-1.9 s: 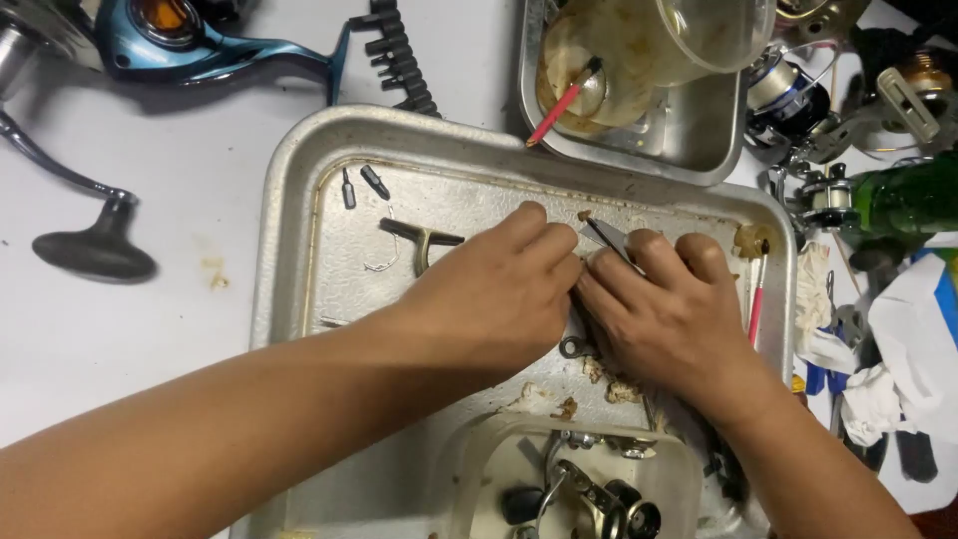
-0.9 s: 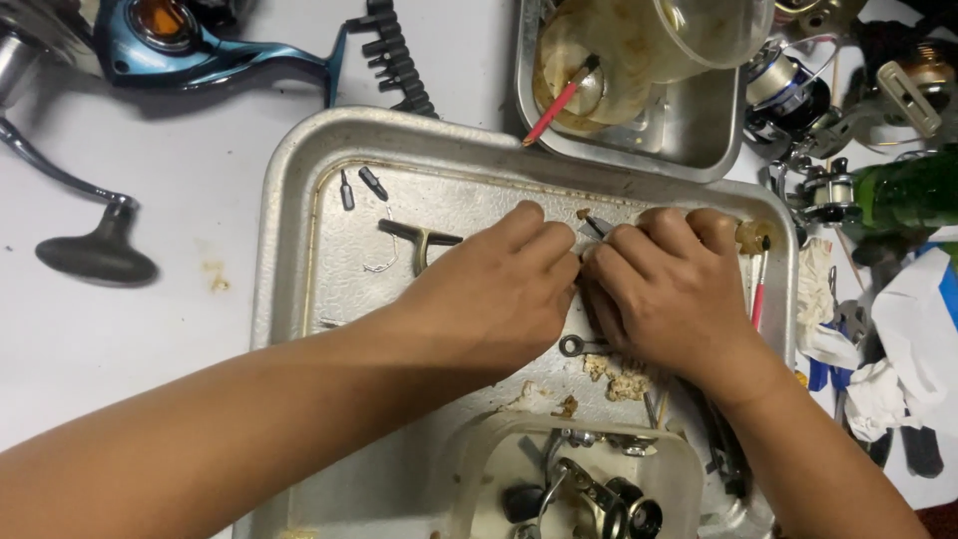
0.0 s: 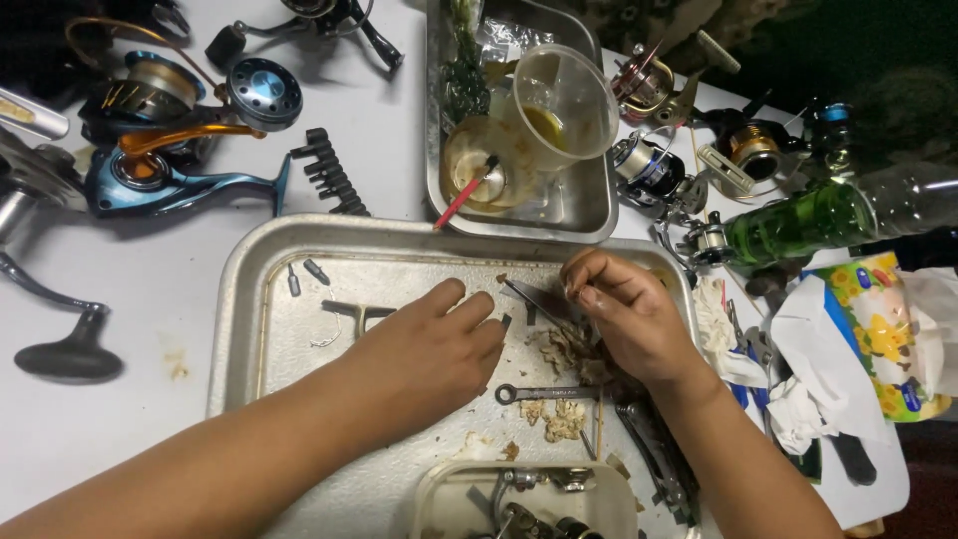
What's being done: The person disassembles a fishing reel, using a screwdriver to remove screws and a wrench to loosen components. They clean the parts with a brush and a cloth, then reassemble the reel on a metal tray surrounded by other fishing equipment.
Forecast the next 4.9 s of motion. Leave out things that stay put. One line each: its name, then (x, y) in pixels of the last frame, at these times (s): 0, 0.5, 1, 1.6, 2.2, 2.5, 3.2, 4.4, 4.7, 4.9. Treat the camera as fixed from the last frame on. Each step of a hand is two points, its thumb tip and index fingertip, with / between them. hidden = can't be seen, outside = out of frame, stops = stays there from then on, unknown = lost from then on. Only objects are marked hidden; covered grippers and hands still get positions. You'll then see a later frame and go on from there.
tiny brass reel part: (570, 290) hidden hidden hidden hidden hidden (545, 299) (512, 284) (502, 279) (523, 287)
left hand: (472, 361)/(458, 369) (473, 355)/(468, 358) (475, 355)/(467, 361) (486, 355)/(470, 361) (495, 362)/(473, 359) (493, 359)/(472, 361) (474, 359)/(463, 368) (431, 238)/(437, 282) (489, 290)/(481, 286) (514, 319)/(519, 296)
right hand: (585, 296)/(572, 292) (509, 322)/(516, 317) (510, 315)/(515, 318) (512, 310)/(513, 313) (517, 311)/(516, 325) (518, 309)/(518, 326) (552, 296)/(555, 293) (470, 286)/(479, 290) (516, 267)/(508, 273) (535, 285)/(524, 283)

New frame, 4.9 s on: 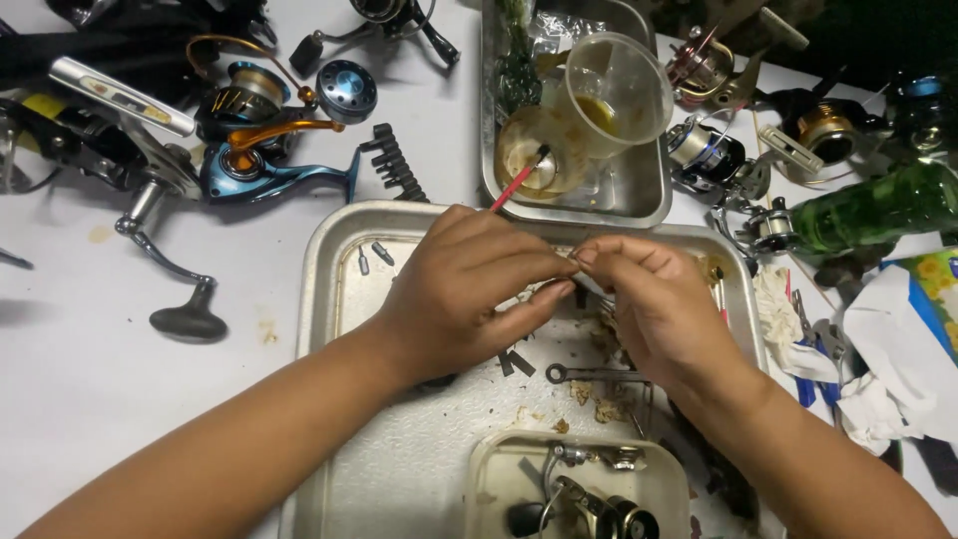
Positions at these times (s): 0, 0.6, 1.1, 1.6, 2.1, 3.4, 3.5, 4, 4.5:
left hand: (568, 291)/(574, 268) (566, 284)/(572, 270) (531, 240)/(544, 232) (481, 349)/(485, 366) (496, 350)/(497, 365) (498, 338)/(473, 371) (503, 346)/(465, 374) (504, 352)/(468, 373) (501, 368)/(473, 375)
right hand: (588, 264)/(577, 261) (576, 284)/(568, 274) (594, 291)/(580, 285) (547, 315)/(552, 301) (519, 314)/(528, 309) (531, 315)/(527, 307) stops

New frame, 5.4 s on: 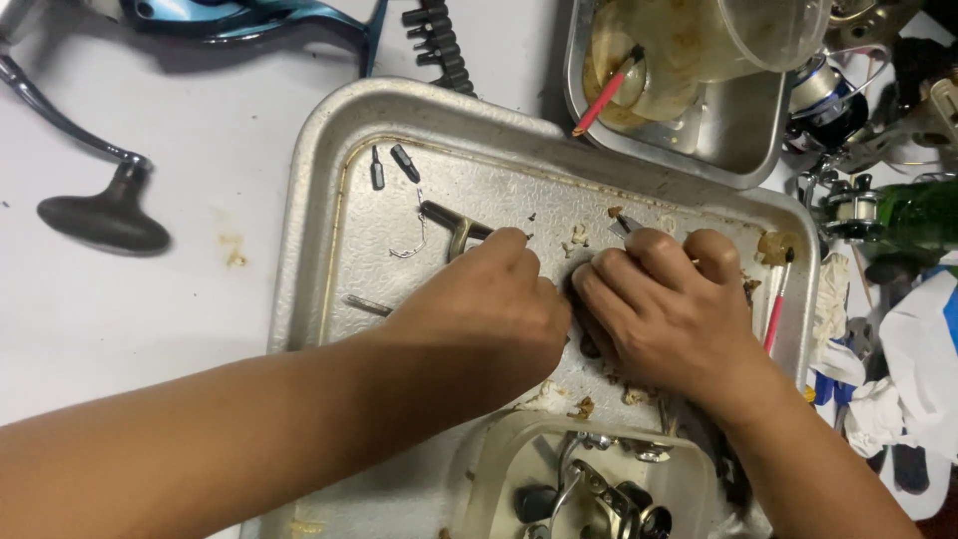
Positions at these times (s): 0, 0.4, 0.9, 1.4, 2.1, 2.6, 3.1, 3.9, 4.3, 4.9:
tiny brass reel part: hidden hidden hidden hidden (701, 232) (712, 250) hidden hidden hidden hidden
left hand: (532, 311)/(491, 341) (544, 295)/(494, 340) (538, 298)/(501, 337) (535, 320)/(487, 335) (526, 310)/(521, 319) (521, 312)/(534, 302) (536, 310)/(526, 311) (534, 313)/(516, 321) (543, 317)/(517, 321) (554, 299)/(515, 316)
right hand: (596, 272)/(597, 283) (592, 270)/(604, 287) (589, 266)/(608, 287) (588, 252)/(611, 282) (727, 229)/(701, 228) (742, 249)/(717, 250) (615, 272)/(624, 262) (579, 271)/(585, 264) (591, 259)/(591, 261) (673, 202)/(679, 204)

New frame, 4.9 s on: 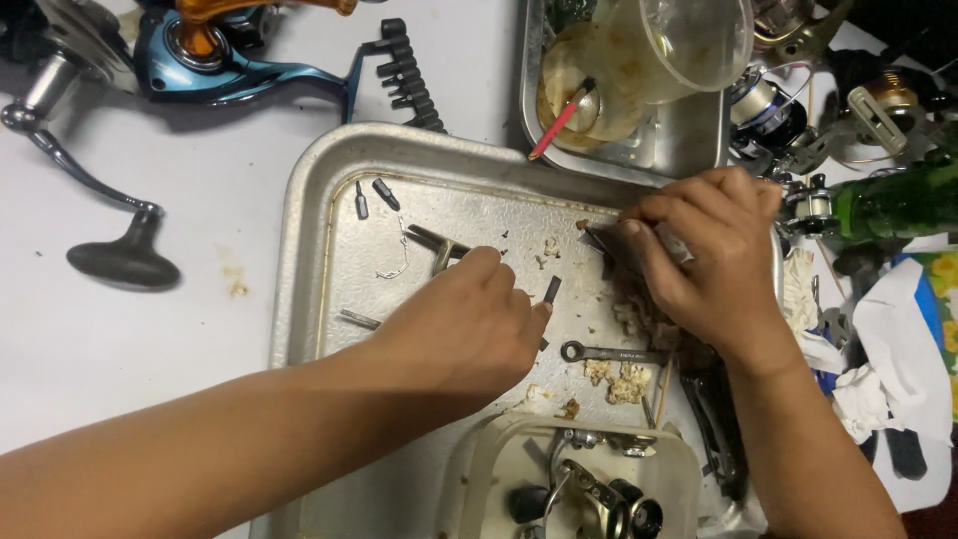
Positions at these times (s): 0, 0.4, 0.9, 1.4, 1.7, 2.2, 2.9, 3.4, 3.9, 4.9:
tiny brass reel part: hidden hidden hidden hidden (607, 240) (628, 261) hidden hidden (565, 277) hidden
left hand: (529, 315)/(495, 333) (539, 319)/(501, 329) (518, 330)/(508, 329) (511, 332)/(506, 330) (508, 325)/(509, 325) (508, 326)/(521, 315) (501, 328)/(496, 333) (505, 326)/(496, 333) (504, 322)/(496, 330) (508, 317)/(492, 336)
right hand: (628, 220)/(634, 222) (572, 252)/(573, 249) (551, 260)/(563, 257) (539, 245)/(524, 243) (623, 239)/(607, 239) (641, 260)/(626, 256) (551, 282)/(568, 275) (555, 284)/(561, 275) (576, 278)/(578, 269) (549, 283)/(556, 279)

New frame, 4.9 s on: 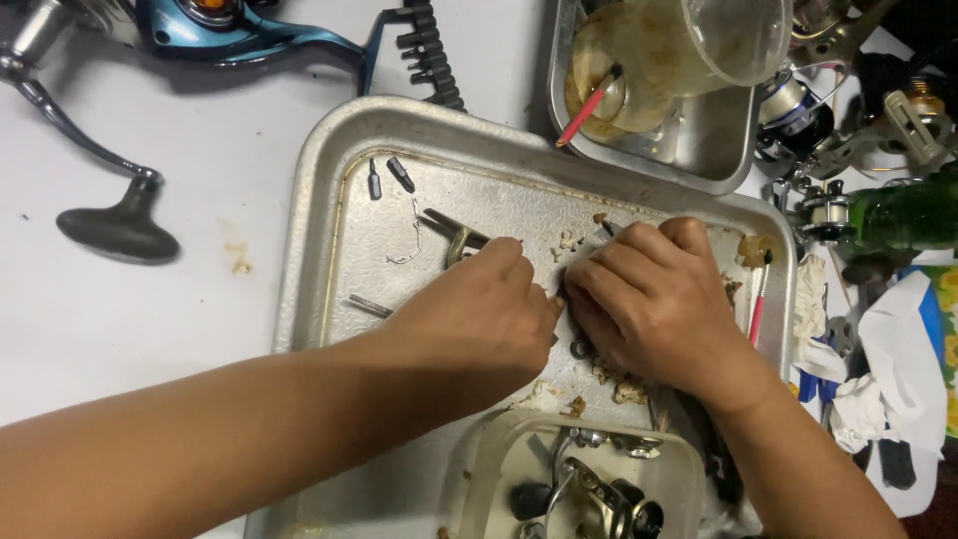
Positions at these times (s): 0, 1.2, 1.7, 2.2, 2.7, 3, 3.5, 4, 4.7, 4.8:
tiny brass reel part: hidden hidden (735, 225) (630, 242) hidden hidden hidden (717, 250) (687, 262) (657, 267)
left hand: (522, 313)/(504, 331) (533, 324)/(508, 331) (516, 321)/(520, 314) (520, 321)/(515, 320) (515, 323)/(516, 325) (516, 329)/(514, 324) (520, 319)/(510, 325) (509, 319)/(548, 296) stops
right hand: (566, 279)/(573, 276) (593, 262)/(595, 256) (733, 237)/(721, 239) (638, 245)/(633, 245) (553, 264)/(553, 245) (525, 245)/(536, 244) (525, 248)/(528, 242) (721, 248)/(726, 248) (694, 266)/(684, 261) (667, 268)/(660, 260)

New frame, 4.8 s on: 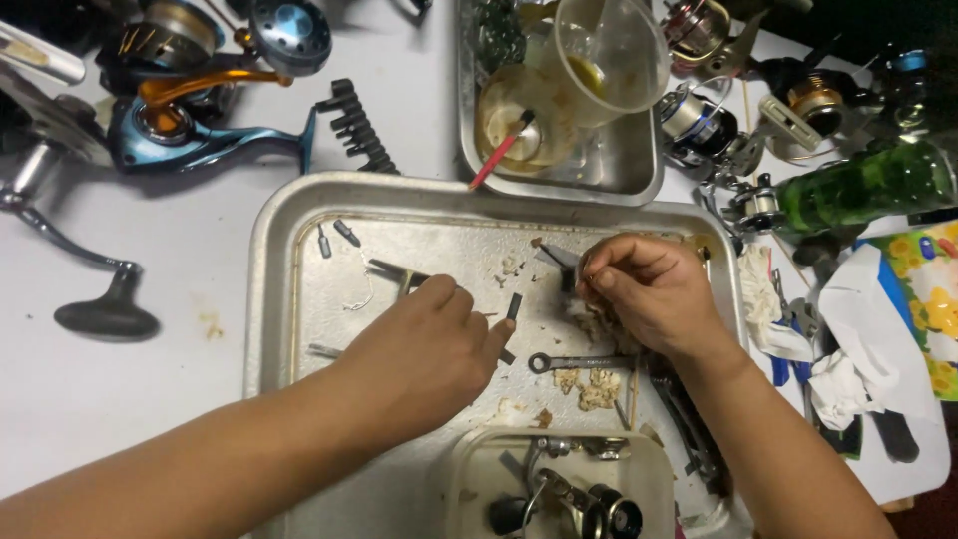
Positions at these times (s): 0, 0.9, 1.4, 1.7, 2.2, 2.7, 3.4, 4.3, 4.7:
tiny brass reel part: (588, 280) (520, 296) hidden hidden hidden hidden hidden hidden hidden
left hand: (469, 349)/(497, 324) (508, 334)/(466, 352) (501, 344)/(461, 356) (489, 347)/(457, 361) (484, 365)/(442, 366) (502, 367)/(449, 366) (497, 360)/(455, 367) (491, 362)/(454, 367) (488, 369)/(455, 364)
right hand: (597, 280)/(590, 274) (526, 299)/(524, 290) (520, 299)/(525, 296) (514, 305)/(519, 301) (516, 305)/(517, 301) (516, 313)/(516, 308) (514, 300)/(520, 301) stops

